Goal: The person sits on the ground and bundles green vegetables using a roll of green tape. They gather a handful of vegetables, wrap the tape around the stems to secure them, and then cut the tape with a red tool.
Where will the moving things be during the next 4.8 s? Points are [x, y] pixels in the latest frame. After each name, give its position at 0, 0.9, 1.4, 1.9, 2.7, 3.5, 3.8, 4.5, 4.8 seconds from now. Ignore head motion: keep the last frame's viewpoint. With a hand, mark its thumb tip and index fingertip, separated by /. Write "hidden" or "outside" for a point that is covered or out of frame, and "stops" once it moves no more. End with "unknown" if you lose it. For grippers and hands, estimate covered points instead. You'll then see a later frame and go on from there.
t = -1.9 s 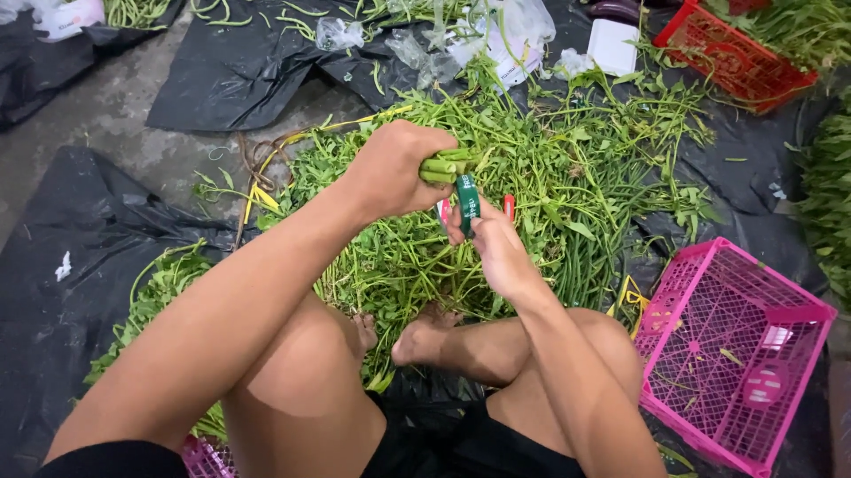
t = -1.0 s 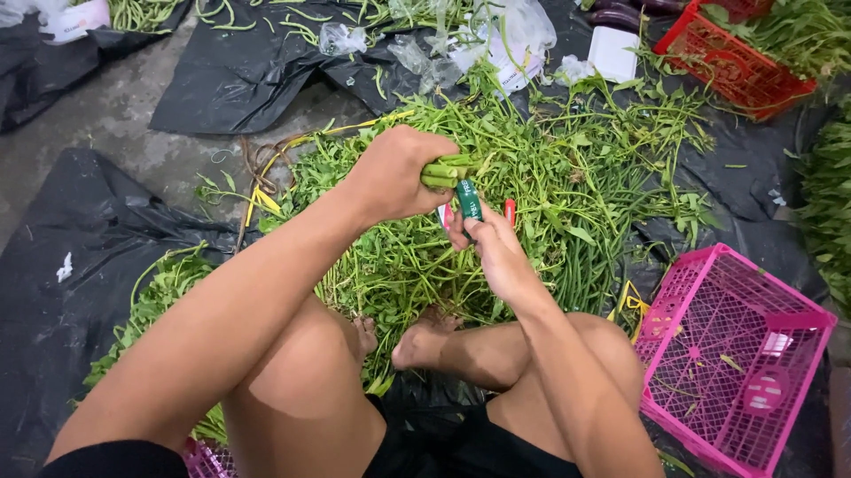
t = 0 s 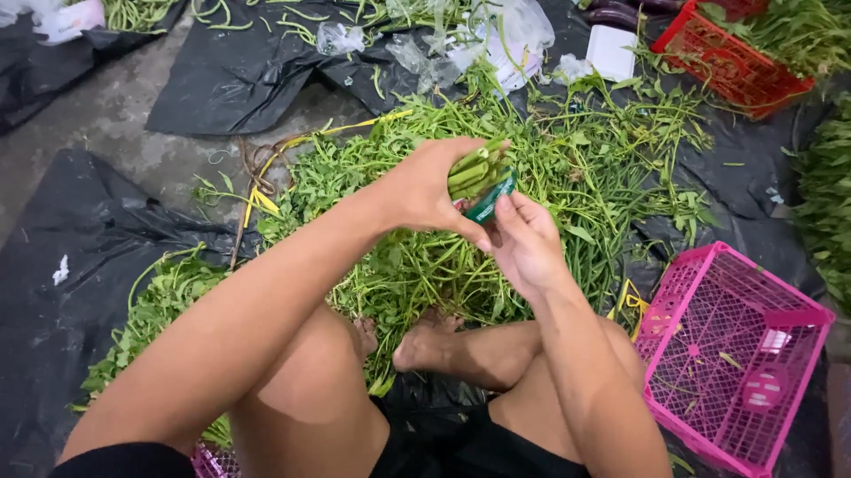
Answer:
bunch of leafy green stems: [464, 175] [457, 190] [451, 184] [455, 191] [478, 211] [467, 200] [466, 198] [465, 191] [460, 187]
roll of green printed tape: [487, 202] [468, 227] [467, 222] [473, 232] [493, 256] [479, 241] [473, 241] [467, 234] [464, 231]
left hand: [489, 251]/[493, 166] [481, 251]/[475, 180] [478, 253]/[466, 186] [487, 279]/[502, 191] [494, 299]/[509, 231] [489, 283]/[504, 176] [485, 278]/[489, 166] [483, 266]/[468, 174] [482, 267]/[459, 191]
right hand: [505, 195]/[480, 191] [532, 191]/[522, 205] [558, 181]/[544, 193] [539, 190]/[562, 179] [544, 182]/[580, 191] [517, 206]/[517, 202] [505, 214]/[508, 208] [506, 204]/[498, 215] [506, 204]/[500, 209]

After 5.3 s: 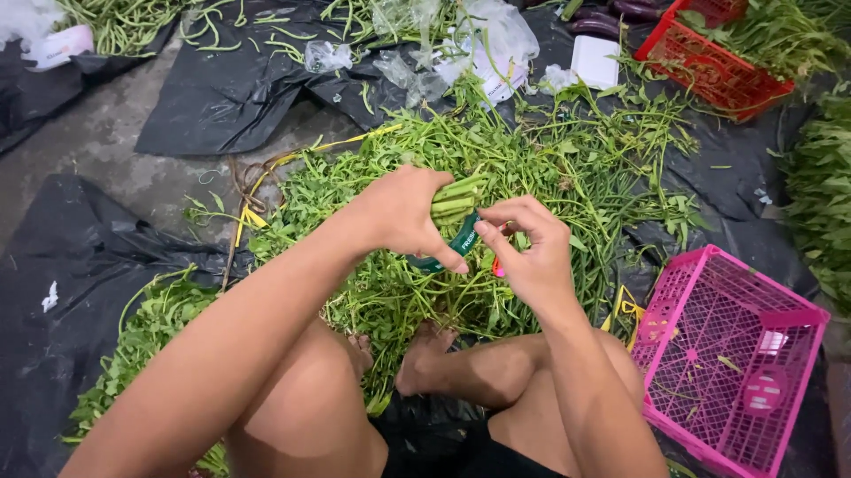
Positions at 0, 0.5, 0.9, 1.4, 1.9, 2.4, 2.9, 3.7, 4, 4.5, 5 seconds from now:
bunch of leafy green stems: [447, 203] [446, 206] [442, 202] [440, 205] [435, 191] [420, 179] [443, 204] [433, 208] [429, 205] [417, 205] [432, 200]
roll of green printed tape: [448, 246] [447, 247] [445, 244] [441, 246] [437, 232] [501, 198] [500, 216] [479, 225] [477, 219] [459, 222] [485, 271]
left hand: [467, 284]/[443, 199] [465, 281]/[444, 199] [458, 279]/[439, 211] [461, 281]/[439, 200] [453, 258]/[433, 182] [447, 213]/[430, 191] [471, 233]/[432, 227] [450, 240]/[429, 248] [449, 232]/[430, 246] [441, 230]/[422, 239] [466, 225]/[440, 226]
right hand: [477, 223]/[479, 217] [484, 220]/[480, 225] [492, 220]/[483, 229] [477, 224]/[474, 220] [486, 220]/[479, 232] [549, 200]/[543, 200] [549, 207]/[541, 207] [522, 207]/[537, 205] [521, 201]/[534, 201] [500, 216]/[497, 213] [497, 218]/[509, 209]

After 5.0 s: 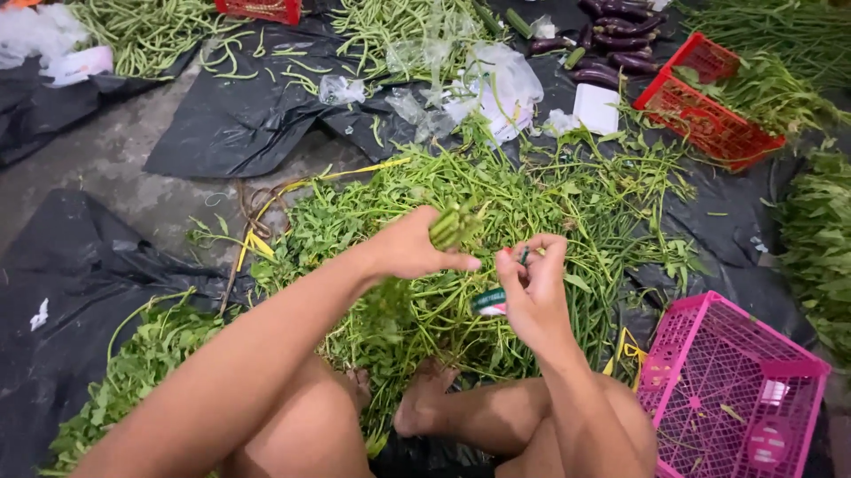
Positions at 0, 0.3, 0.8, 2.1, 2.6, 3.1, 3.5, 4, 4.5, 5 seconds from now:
bunch of leafy green stems: [444, 231] [464, 254] [469, 252] [464, 224] [505, 244] [493, 237] [479, 236] [475, 236] [468, 240] [473, 229]
roll of green printed tape: [493, 301] [489, 315] [495, 328] [508, 273] [528, 276] [512, 264] [491, 264] [485, 264] [503, 274] [510, 289]
left hand: [476, 256]/[451, 256] [493, 291]/[453, 282] [491, 290]/[459, 279] [474, 245]/[470, 244] [534, 293]/[515, 275] [514, 283]/[502, 270] [493, 278]/[489, 264] [483, 272]/[483, 260] [479, 272]/[474, 265] [495, 254]/[476, 257]
right hand: [506, 250]/[518, 243] [486, 269]/[507, 213] [468, 278]/[508, 224] [535, 247]/[550, 218] [578, 235]/[587, 223] [593, 229]/[597, 225] [576, 234]/[576, 229] [575, 233]/[573, 230] [543, 248]/[540, 241] [512, 254]/[517, 252]

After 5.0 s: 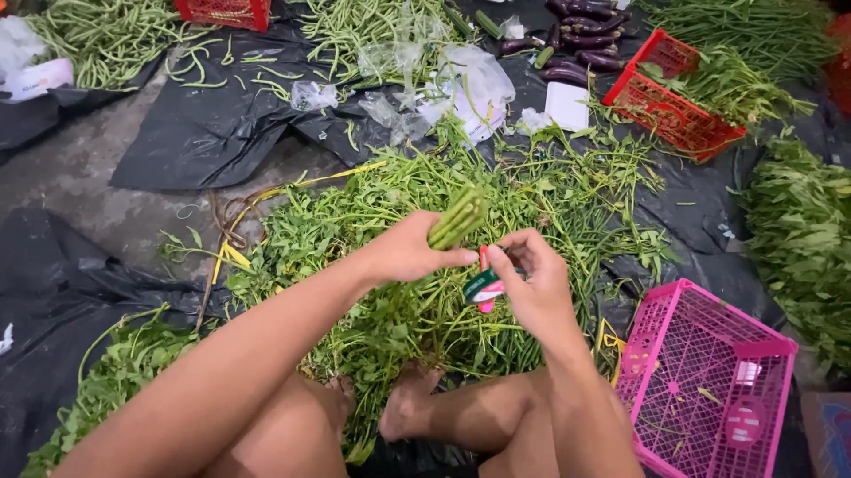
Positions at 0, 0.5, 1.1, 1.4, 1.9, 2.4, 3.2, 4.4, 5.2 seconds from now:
bunch of leafy green stems: [447, 228] [469, 241] [482, 240] [479, 234] [481, 238] [476, 240] [461, 237] [379, 247] [402, 216]
roll of green printed tape: [487, 285] [482, 285] [492, 291] [493, 276] [490, 283] [488, 285] [481, 305] [463, 303] [471, 283]
left hand: [470, 252]/[451, 256] [489, 281]/[470, 271] [503, 270]/[473, 278] [498, 257]/[477, 265] [500, 273]/[483, 264] [499, 263]/[479, 269] [457, 255]/[440, 256] [443, 280]/[442, 269] [465, 243]/[463, 259]
right hand: [487, 251]/[491, 248] [487, 246]/[497, 239] [516, 236]/[529, 243] [508, 236]/[520, 247] [492, 240]/[517, 251] [501, 236]/[529, 251] [490, 277]/[498, 273] [480, 266]/[476, 259] [504, 241]/[499, 241]

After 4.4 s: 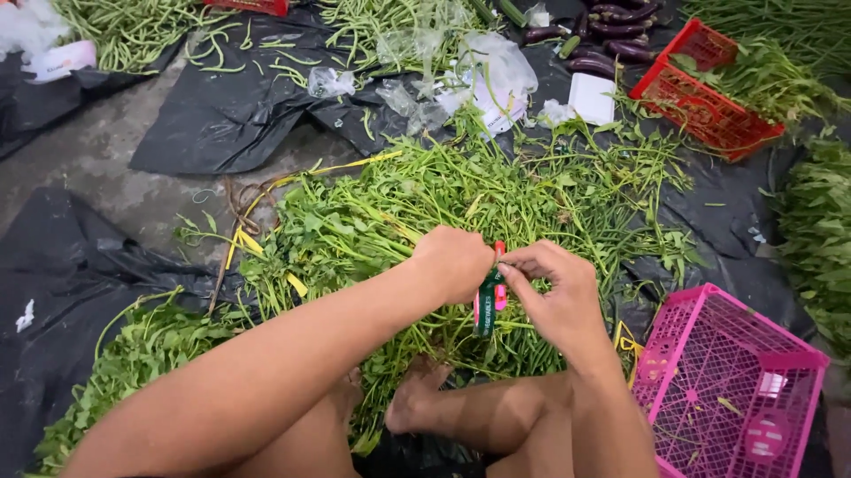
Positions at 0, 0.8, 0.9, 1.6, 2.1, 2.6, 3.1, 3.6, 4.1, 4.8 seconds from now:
bunch of leafy green stems: [399, 244] [424, 214] [427, 221] [433, 225] [428, 247] [426, 244] [424, 245] [423, 268] [432, 265] [427, 223]
roll of green printed tape: [484, 305] [491, 284] [497, 286] [493, 307] [495, 318] [503, 307] [507, 310] [527, 252] [550, 237] [565, 239]
left hand: [463, 280]/[463, 269] [487, 244]/[484, 259] [494, 246]/[495, 250] [504, 259]/[538, 248] [496, 288]/[527, 259] [513, 267]/[519, 249] [515, 268]/[519, 258] [519, 297]/[519, 272] [527, 297]/[532, 286] [496, 258]/[508, 244]
right hand: [505, 268]/[500, 262] [527, 243]/[522, 243] [530, 246]/[523, 246] [528, 255]/[519, 257] [528, 263]/[518, 270] [526, 242]/[510, 255] [538, 230]/[515, 265] [539, 241]/[526, 220] [573, 236]/[566, 216] [588, 258]/[615, 213]

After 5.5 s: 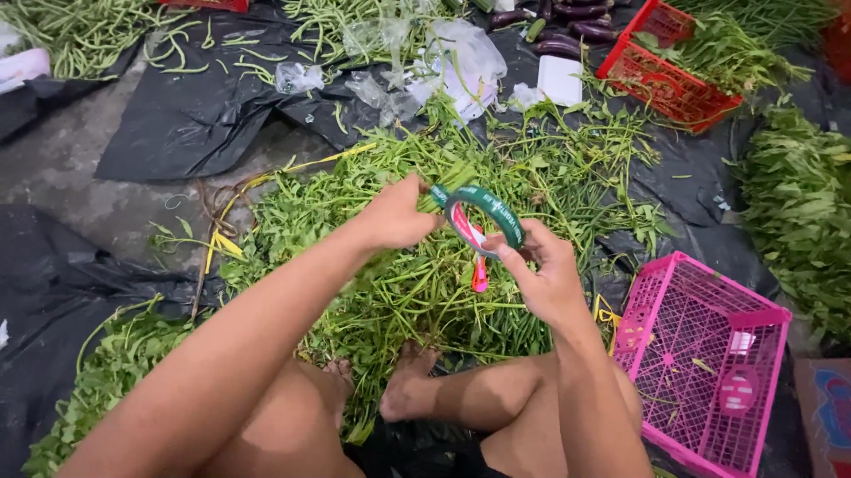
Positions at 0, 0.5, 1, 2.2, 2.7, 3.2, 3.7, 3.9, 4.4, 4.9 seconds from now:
bunch of leafy green stems: [392, 212] [373, 225] [362, 211] [370, 222] [373, 229] [412, 237] [426, 223] [422, 218] [406, 225] [379, 209]
roll of green printed tape: [484, 222] [461, 225] [430, 235] [429, 254] [437, 263] [472, 256] [475, 257] [477, 253] [461, 244] [427, 242]
red utility knife: [480, 266] [480, 266] [480, 266] [497, 243] [488, 231] [519, 213] [511, 207] [507, 218] [486, 213] [469, 230]
left hand: [440, 220]/[425, 196] [425, 188]/[421, 203] [412, 201]/[393, 185] [427, 237]/[409, 221] [435, 235]/[413, 212] [455, 206]/[449, 218] [463, 216]/[457, 214] [457, 212]/[456, 216] [451, 218]/[442, 202] [424, 212]/[424, 197]
right hand: [499, 250]/[495, 228] [475, 251]/[469, 242] [436, 264]/[432, 256] [467, 283]/[483, 273] [472, 267]/[495, 257] [519, 248]/[485, 249] [518, 272]/[498, 279] [513, 280]/[498, 272] [499, 252]/[489, 269] [496, 270]/[492, 262]

